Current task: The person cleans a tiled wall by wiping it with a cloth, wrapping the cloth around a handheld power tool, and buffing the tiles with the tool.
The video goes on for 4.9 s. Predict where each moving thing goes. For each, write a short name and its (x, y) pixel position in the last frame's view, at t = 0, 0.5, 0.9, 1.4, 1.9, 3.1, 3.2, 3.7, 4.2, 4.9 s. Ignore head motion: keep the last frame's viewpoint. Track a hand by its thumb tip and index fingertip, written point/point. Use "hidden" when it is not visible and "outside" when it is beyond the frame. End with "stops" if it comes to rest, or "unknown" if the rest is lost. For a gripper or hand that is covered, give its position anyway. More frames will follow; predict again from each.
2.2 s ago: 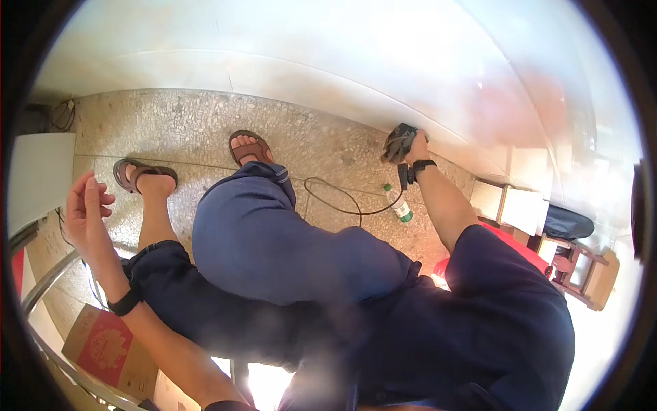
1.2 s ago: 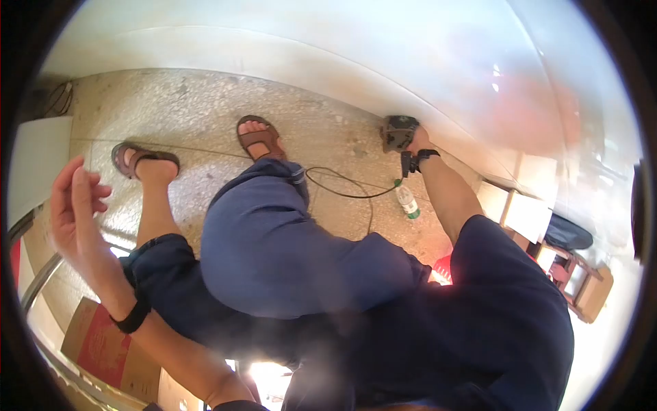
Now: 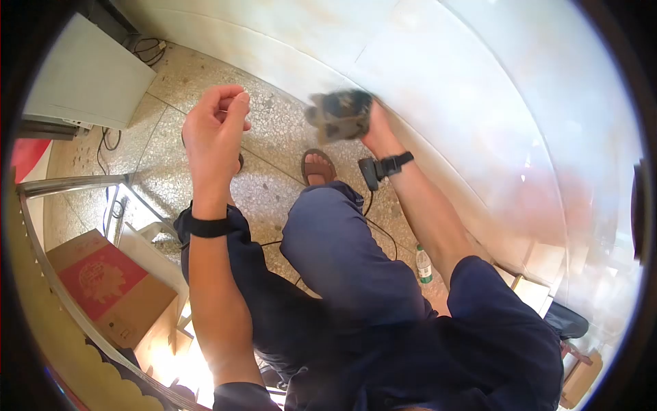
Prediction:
dark camouflage cloth: (340, 115) (364, 77) (357, 99) (340, 46) (318, 39) (361, 19) (361, 6) outside outside (349, 24)
left hand: (244, 92)/(244, 88) (261, 87)/(259, 84) (265, 75)/(264, 74) (332, 42)/(335, 37) (318, 19)/(304, 24) (366, 9)/(345, 5) outside outside outside (364, 21)/(349, 16)
right hand: (369, 91)/(353, 90) (383, 86)/(375, 65) (369, 96)/(369, 88) (355, 106)/(344, 80) (335, 108)/(335, 87) (336, 115)/(335, 92) (335, 121)/(334, 96) (339, 118)/(342, 97) (311, 130)/(307, 105) (254, 143)/(252, 123)

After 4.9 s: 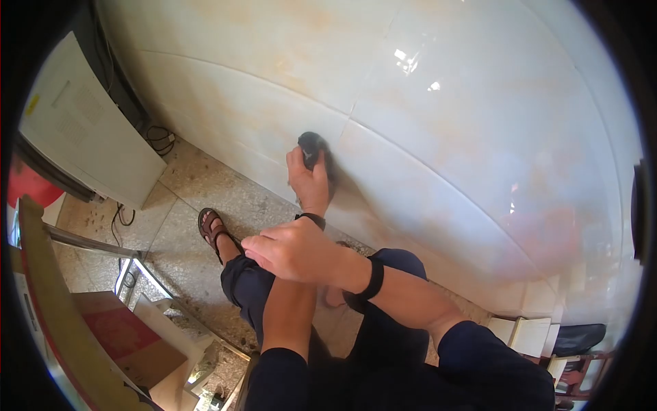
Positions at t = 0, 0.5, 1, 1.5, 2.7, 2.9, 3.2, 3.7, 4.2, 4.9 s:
dark camouflage cloth: (313, 150) (339, 164) (344, 156) (414, 118) (293, 90) (271, 102) (296, 105) (312, 123) (304, 184) (300, 138)
left hand: (323, 146)/(312, 143) (344, 162)/(335, 157) (350, 155)/(342, 145) (406, 144)/(428, 112) (297, 91)/(284, 74) (276, 103)/(262, 93) (305, 107)/(285, 96) (313, 125)/(293, 108) (278, 170)/(276, 175) (301, 135)/(292, 137)
right hand: (252, 252)/(250, 241) (257, 250)/(261, 246) (259, 248)/(260, 241) (299, 290)/(300, 281) (290, 247)/(286, 240) (286, 243)/(281, 237) (270, 240)/(265, 234) (282, 243)/(269, 237) (293, 232)/(286, 221) (293, 239)/(284, 230)

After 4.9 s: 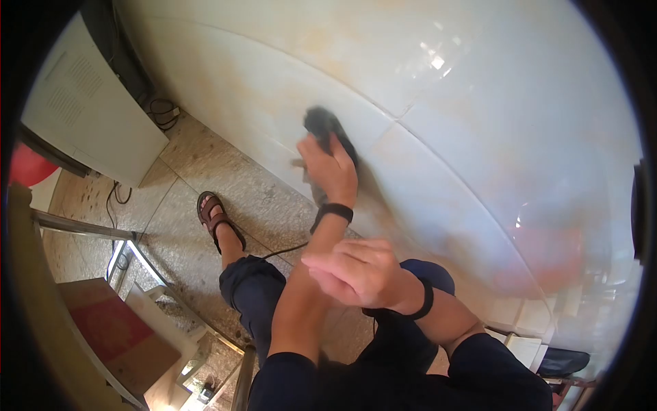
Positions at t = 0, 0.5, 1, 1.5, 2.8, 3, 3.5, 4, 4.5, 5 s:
dark camouflage cloth: (328, 133) (360, 152) (288, 169) (319, 184) (325, 191) (310, 190) (310, 199) (274, 160) (280, 172) (280, 151)
left hand: (330, 129)/(318, 130) (366, 152)/(349, 142) (278, 152)/(272, 153) (303, 174)/(299, 175) (315, 185)/(312, 191) (298, 181)/(297, 185) (287, 183)/(290, 187) (268, 154)/(266, 156) (262, 160)/(263, 163) (274, 143)/(272, 147)
right hand: (319, 263)/(312, 255) (295, 271)/(284, 269) (355, 194)/(351, 191) (395, 204)/(385, 196) (303, 214)/(306, 208) (312, 209)/(310, 203) (318, 208)/(318, 204) (337, 221)/(342, 218) (317, 235)/(323, 227) (300, 245)/(305, 232)

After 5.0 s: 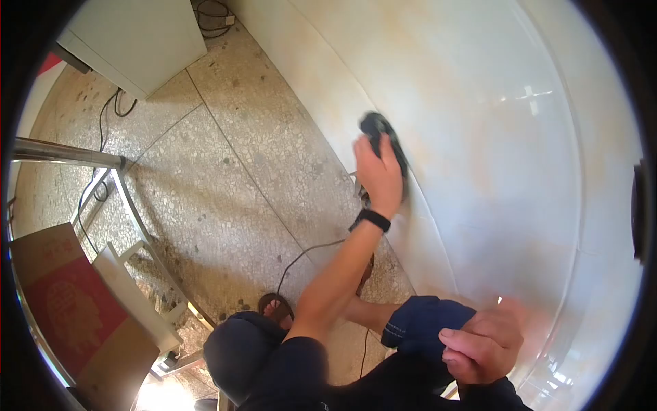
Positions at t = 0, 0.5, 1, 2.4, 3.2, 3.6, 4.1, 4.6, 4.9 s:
dark camouflage cloth: (382, 142) (330, 119) (324, 104) (319, 130) (358, 152) (366, 153) (321, 133) (320, 110) (350, 82)
left hand: (380, 128)/(369, 129) (314, 91)/(308, 97) (309, 78)/(302, 82) (300, 95)/(300, 100) (339, 111)/(334, 115) (352, 125)/(346, 124) (299, 99)/(296, 104) (302, 75)/(300, 77) (328, 43)/(314, 48)
right hand: (438, 355)/(448, 338) (430, 343)/(438, 324) (422, 331)/(430, 309) (422, 313)/(426, 287) (401, 348)/(407, 328) (409, 350)/(415, 328) (423, 332)/(426, 306) (436, 337)/(443, 311) (429, 367)/(440, 347)

